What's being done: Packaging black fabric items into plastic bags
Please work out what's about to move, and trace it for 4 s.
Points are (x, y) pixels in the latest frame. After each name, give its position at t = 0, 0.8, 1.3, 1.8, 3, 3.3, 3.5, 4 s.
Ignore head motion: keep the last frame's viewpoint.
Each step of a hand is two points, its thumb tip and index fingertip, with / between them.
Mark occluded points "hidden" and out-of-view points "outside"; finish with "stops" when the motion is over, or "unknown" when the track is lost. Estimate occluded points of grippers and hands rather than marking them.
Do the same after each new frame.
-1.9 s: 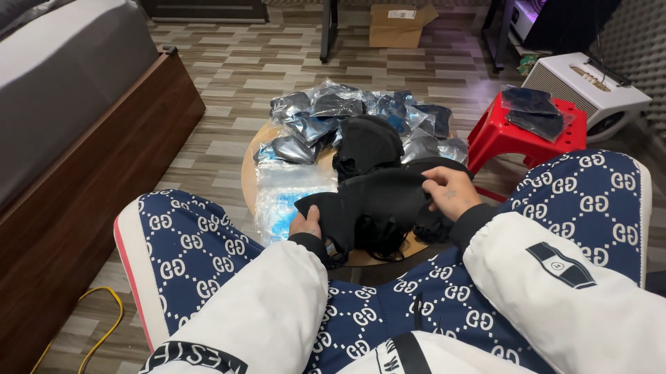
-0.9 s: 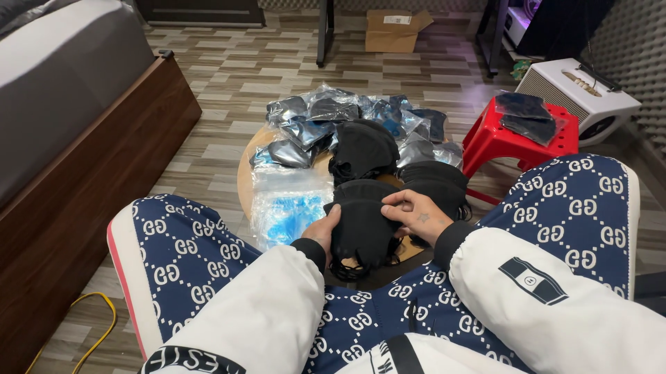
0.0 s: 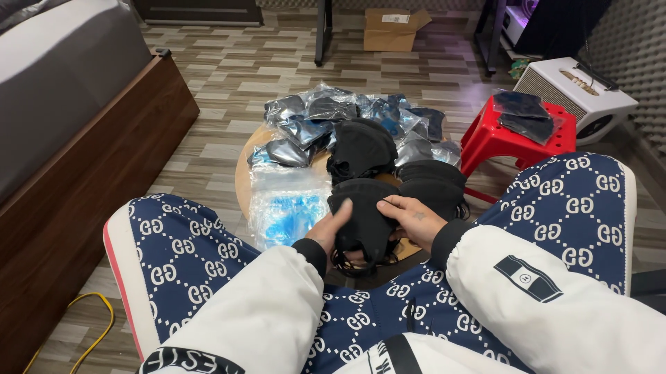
stack of black fabric masks: (362, 220) (336, 223) (337, 225) (325, 218) (356, 221) (356, 214) (357, 214) (340, 219)
left hand: (350, 200)/(354, 202) (327, 211)/(311, 217) (330, 211)/(314, 216) (314, 208)/(305, 214) (347, 194)/(346, 205) (320, 180)/(332, 175) (330, 182)/(345, 185) (325, 209)/(314, 212)
right hand: (376, 203)/(372, 210) (379, 216)/(377, 205) (399, 193)/(399, 185) (410, 188)/(410, 185) (374, 203)/(374, 203) (374, 202)/(370, 208) (371, 199)/(366, 207) (380, 206)/(382, 200)

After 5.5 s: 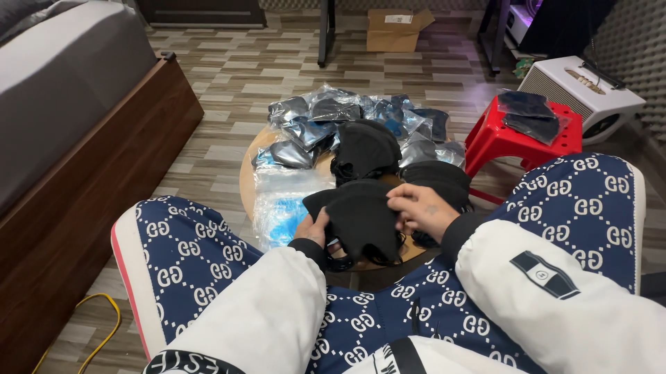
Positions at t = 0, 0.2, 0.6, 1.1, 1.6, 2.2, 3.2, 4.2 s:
stack of black fabric masks: (333, 213) (348, 221) (356, 218) (359, 225) (360, 218) (343, 223) (323, 216) (357, 215)
black fabric mask: hidden hidden hidden hidden hidden (367, 202) (384, 190) hidden
left hand: (327, 207)/(318, 209) (334, 207)/(326, 205) (346, 204)/(344, 205) (337, 203)/(333, 211) (323, 188)/(334, 183) (324, 217)/(318, 219) (313, 210)/(302, 215) (334, 185)/(335, 205)
right hand: (393, 204)/(390, 200) (387, 206)/(384, 202) (387, 206)/(384, 202) (380, 204)/(379, 204) (376, 206)/(371, 214) (378, 211)/(381, 209) (413, 179)/(413, 172) (382, 207)/(381, 206)

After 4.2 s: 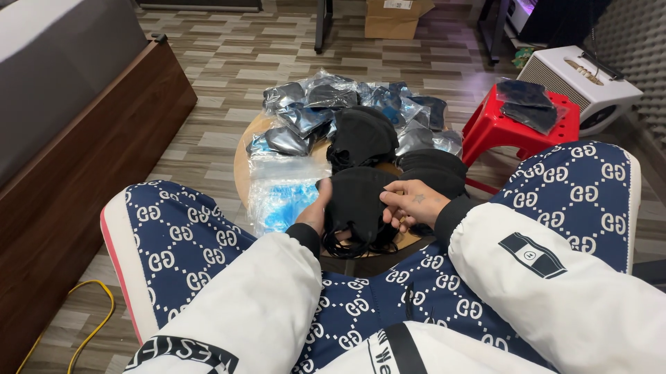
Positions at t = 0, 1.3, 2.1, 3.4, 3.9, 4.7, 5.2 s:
stack of black fabric masks: (356, 206) (340, 211) (331, 209) (360, 210) (358, 211) (350, 218) (337, 212)
black fabric mask: hidden (365, 190) (367, 192) (365, 205) hidden hidden hidden
left hand: (332, 174)/(333, 196) (333, 199)/(319, 202) (327, 198)/(312, 203) (337, 189)/(333, 200) (342, 181)/(346, 189) (345, 199)/(332, 206) (329, 195)/(312, 202)
right hand: (381, 197)/(380, 197) (371, 192)/(374, 194) (389, 181)/(388, 176) (385, 200)/(389, 198) (377, 195)/(374, 200) (367, 195)/(369, 201) (374, 207)/(372, 196)

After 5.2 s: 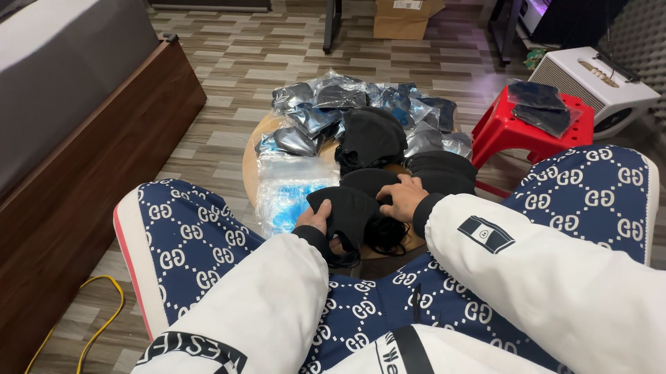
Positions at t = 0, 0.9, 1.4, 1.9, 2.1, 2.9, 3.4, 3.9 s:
stack of black fabric masks: (343, 214) (332, 205) (360, 213) (366, 216) (365, 213) (375, 220) (381, 194) (380, 196)
black fabric mask: (370, 189) (396, 205) (371, 209) hidden hidden hidden hidden hidden
left hand: (336, 196)/(318, 203) (332, 192)/(316, 198) (354, 195)/(347, 194) (350, 190)/(344, 207) (344, 188)/(351, 201) (351, 208)/(345, 202) (317, 207)/(304, 204) (292, 205)/(276, 202)
right hand: (381, 209)/(379, 198) (417, 190)/(413, 182) (391, 197)/(394, 195) (389, 201)/(392, 194) (384, 199)/(384, 201) (385, 192)/(390, 191) stops

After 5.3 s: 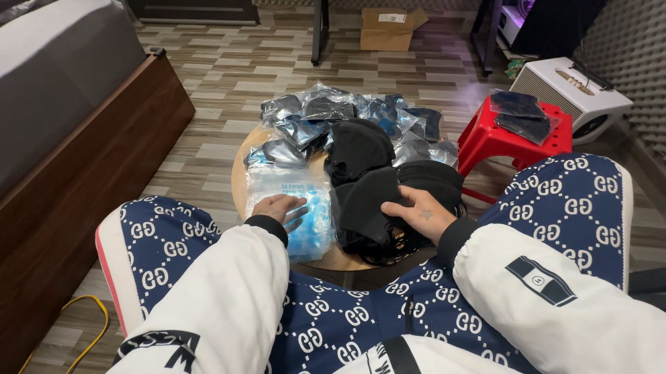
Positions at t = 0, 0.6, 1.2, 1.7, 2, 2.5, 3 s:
stack of black fabric masks: (370, 206) (386, 161) (377, 176) (369, 190) (355, 217) (359, 194) (333, 171)
clear plastic bag: (291, 217) (351, 220) (356, 219) (359, 194) (358, 211) (360, 195) (332, 167)
left hand: (298, 200)/(288, 197) (344, 206)/(332, 204) (368, 202)/(359, 198) (362, 188)/(355, 175) (373, 196)/(361, 160) (350, 183)/(341, 178) (314, 158)/(308, 163)
right hand: (379, 204)/(378, 195) (392, 164)/(390, 149) (376, 182)/(371, 169) (383, 189)/(379, 182) (375, 208)/(369, 205) (376, 185)/(377, 181) (405, 161)/(401, 159)

